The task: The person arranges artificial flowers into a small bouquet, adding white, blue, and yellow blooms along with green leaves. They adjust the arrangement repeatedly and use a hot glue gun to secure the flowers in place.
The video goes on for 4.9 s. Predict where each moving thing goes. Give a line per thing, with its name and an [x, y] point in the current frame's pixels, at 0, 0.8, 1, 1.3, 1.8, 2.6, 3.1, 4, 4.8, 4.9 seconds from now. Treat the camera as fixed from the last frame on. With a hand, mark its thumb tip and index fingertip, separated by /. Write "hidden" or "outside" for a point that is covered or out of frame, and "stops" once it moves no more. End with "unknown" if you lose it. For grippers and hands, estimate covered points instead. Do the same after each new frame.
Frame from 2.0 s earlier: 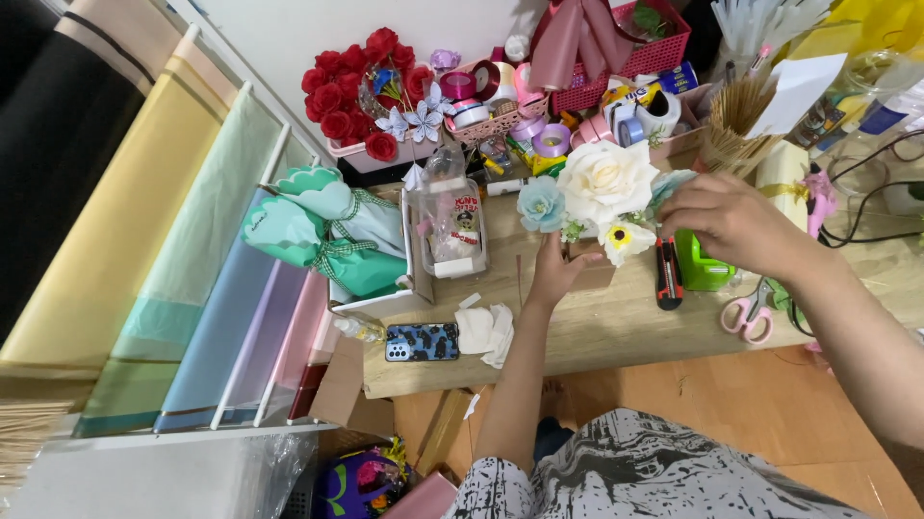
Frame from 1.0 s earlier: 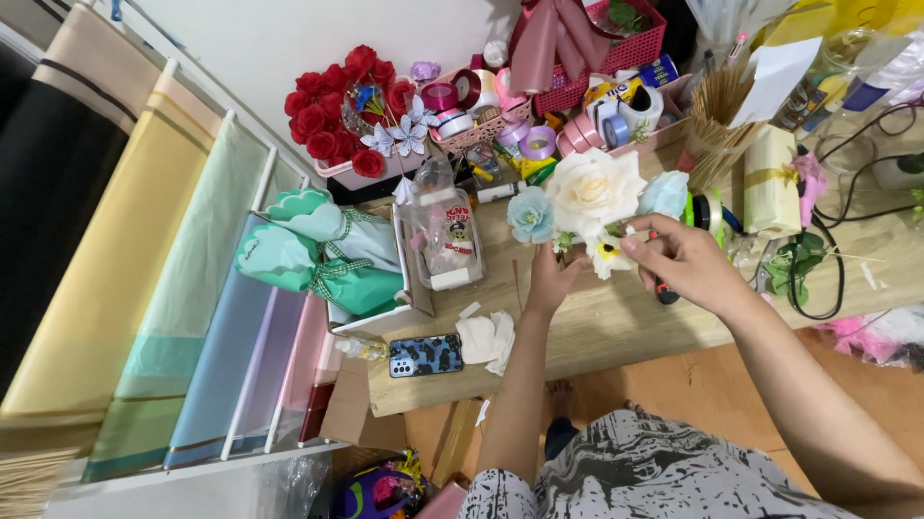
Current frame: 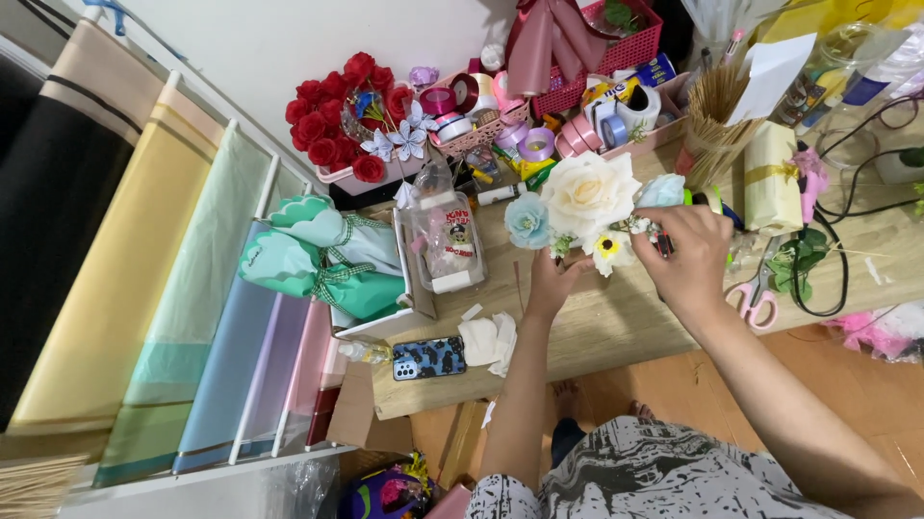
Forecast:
left hand: [601, 257]/[555, 214] [591, 267]/[552, 225] [589, 279]/[534, 241] [558, 266]/[546, 260] [574, 246]/[560, 252] [576, 251]/[569, 250] [572, 253]/[569, 253] [498, 284]/[471, 275] [684, 422]/[650, 383] [692, 413]/[659, 375]
right hand: [637, 230]/[639, 217] [655, 209]/[660, 201] [703, 212]/[698, 209] [699, 261]/[691, 254] [621, 276]/[624, 280] [604, 256]/[627, 215] [602, 261]/[623, 217] [708, 277]/[722, 232] [768, 331]/[766, 326] [791, 329]/[790, 325]

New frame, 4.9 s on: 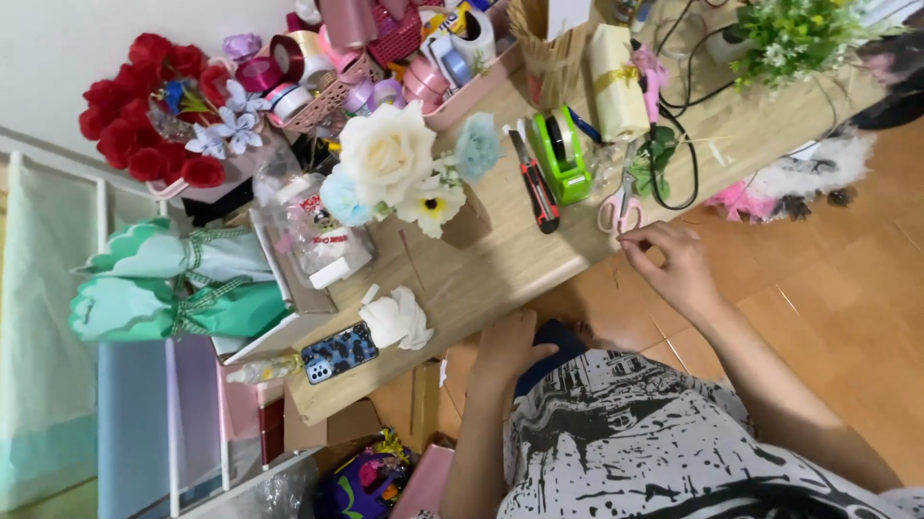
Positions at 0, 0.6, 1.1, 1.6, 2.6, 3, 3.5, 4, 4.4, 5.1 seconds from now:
white, blue and yellow flower arrangement in a small box: [404, 172] [404, 172] [404, 172] [410, 175] [399, 139] [388, 131] [399, 134] [415, 143] [406, 143] [387, 138]
green leaf sprig: [655, 148] [655, 148] [695, 122] [564, 14] [468, 56] [480, 62] [492, 72] [495, 84] [472, 94] [463, 91]
left hand: [559, 346]/[532, 315] [641, 263]/[611, 242] [552, 254]/[518, 245] [477, 225]/[397, 227] [417, 182]/[386, 157] [409, 182]/[375, 150] [414, 178]/[381, 151] [425, 199]/[398, 171] [419, 200]/[396, 164] [395, 198]/[374, 164]
right hand: [623, 245]/[621, 241] [720, 155]/[717, 139] [739, 145]/[734, 140] [532, 86]/[534, 79] [458, 116]/[457, 108] [447, 108]/[453, 111] [452, 119]/[458, 120] [450, 127]/[457, 126] [441, 123]/[448, 122] [441, 131]/[448, 127]

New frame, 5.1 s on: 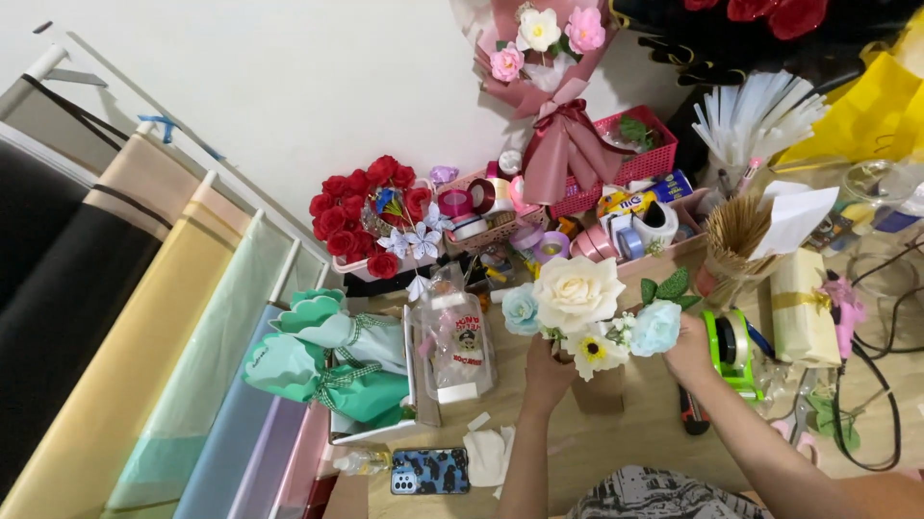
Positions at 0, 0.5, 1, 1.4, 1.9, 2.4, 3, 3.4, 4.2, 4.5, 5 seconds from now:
white, blue and yellow flower arrangement in a small box: [582, 310] [598, 319] [590, 318] [583, 316] [573, 311] [569, 315] [576, 316] [578, 311] [618, 311] [636, 346] [624, 358]
green leaf sprig: [667, 291] [663, 304] [652, 297] [649, 302] [636, 293] [635, 301] [648, 311] [645, 297] [687, 306] stops
left hand: [567, 363]/[553, 322] [595, 363]/[572, 328] [588, 367]/[565, 335] [586, 364]/[563, 334] [580, 360]/[557, 333] [573, 357]/[550, 335] [580, 356]/[558, 339] [587, 354]/[565, 340] [623, 368]/[575, 329] [646, 394]/[604, 346] [659, 418]/[632, 377]
right hand: [637, 321]/[646, 320] [647, 324]/[655, 323] [647, 335]/[655, 334] [639, 339]/[648, 336] [642, 337]/[651, 334] [633, 341]/[642, 337] [643, 344]/[644, 333] [640, 351]/[646, 326] [764, 383]/[757, 375] [901, 426]/[893, 418] [909, 444]/[884, 412]

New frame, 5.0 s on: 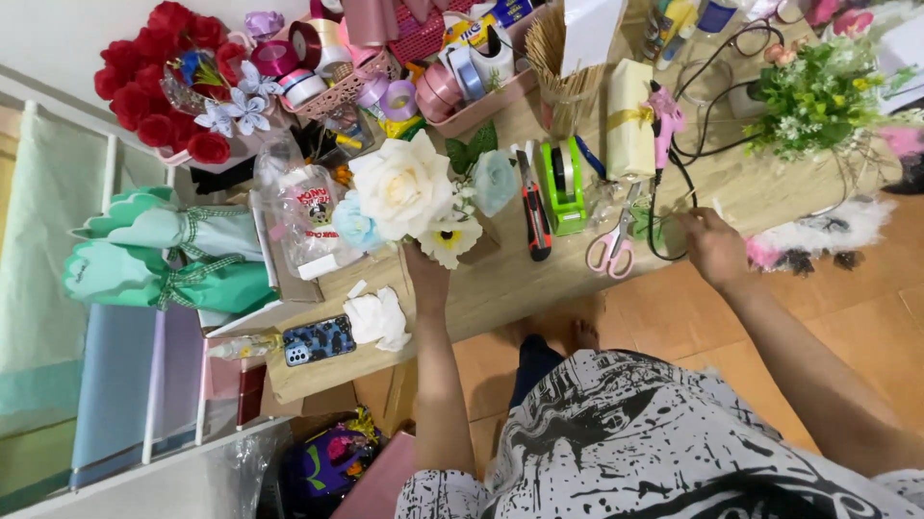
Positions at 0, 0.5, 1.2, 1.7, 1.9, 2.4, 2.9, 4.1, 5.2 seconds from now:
white, blue and yellow flower arrangement in a small box: [419, 200] [424, 199] [424, 201] [433, 199] [451, 198] [436, 195] [438, 190] [387, 176] [381, 177]
green leaf sprig: [471, 148] [471, 148] [471, 148] [491, 136] [510, 134] [399, 153] [378, 188] [337, 187] [348, 224]
green leaf sprig: [648, 225] [702, 198] [487, 289] [305, 289] [287, 267] [320, 235] [391, 252] [458, 233] [524, 199]
left hand: [473, 253]/[450, 220] [451, 251]/[405, 233] [510, 315]/[507, 306] [311, 284]/[318, 282] [286, 263]/[292, 261] [313, 232]/[324, 231] [380, 243]/[383, 245] [401, 230]/[363, 189] [408, 230]/[377, 192]
right hand: [693, 236]/[679, 213] [750, 207]/[737, 200] [513, 309]/[507, 295] [428, 266]/[483, 224] [414, 251]/[476, 219] [433, 252]/[458, 221] [465, 257]/[476, 243] [400, 245]/[404, 243] [451, 205]/[457, 204]

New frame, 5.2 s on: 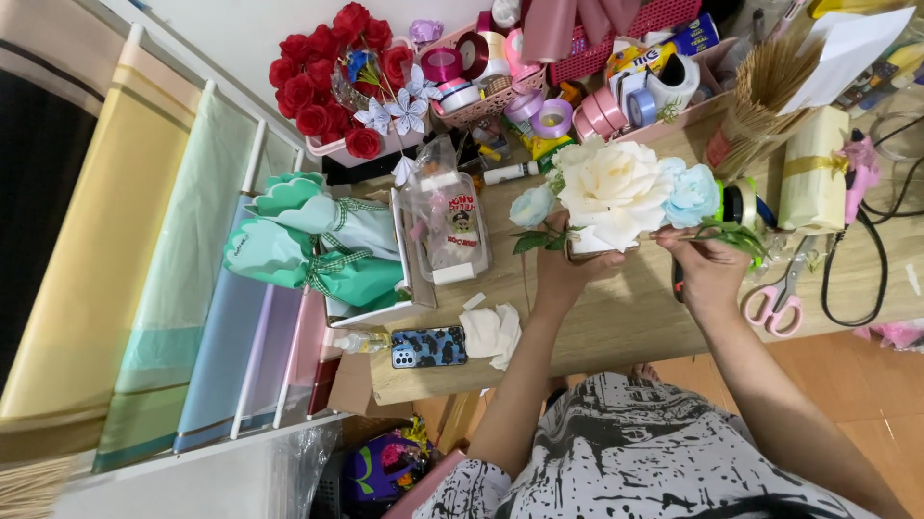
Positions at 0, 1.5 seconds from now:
green leaf sprig: [733, 239] [666, 234]
right hand: [657, 236]/[666, 236] [638, 248]/[647, 239]

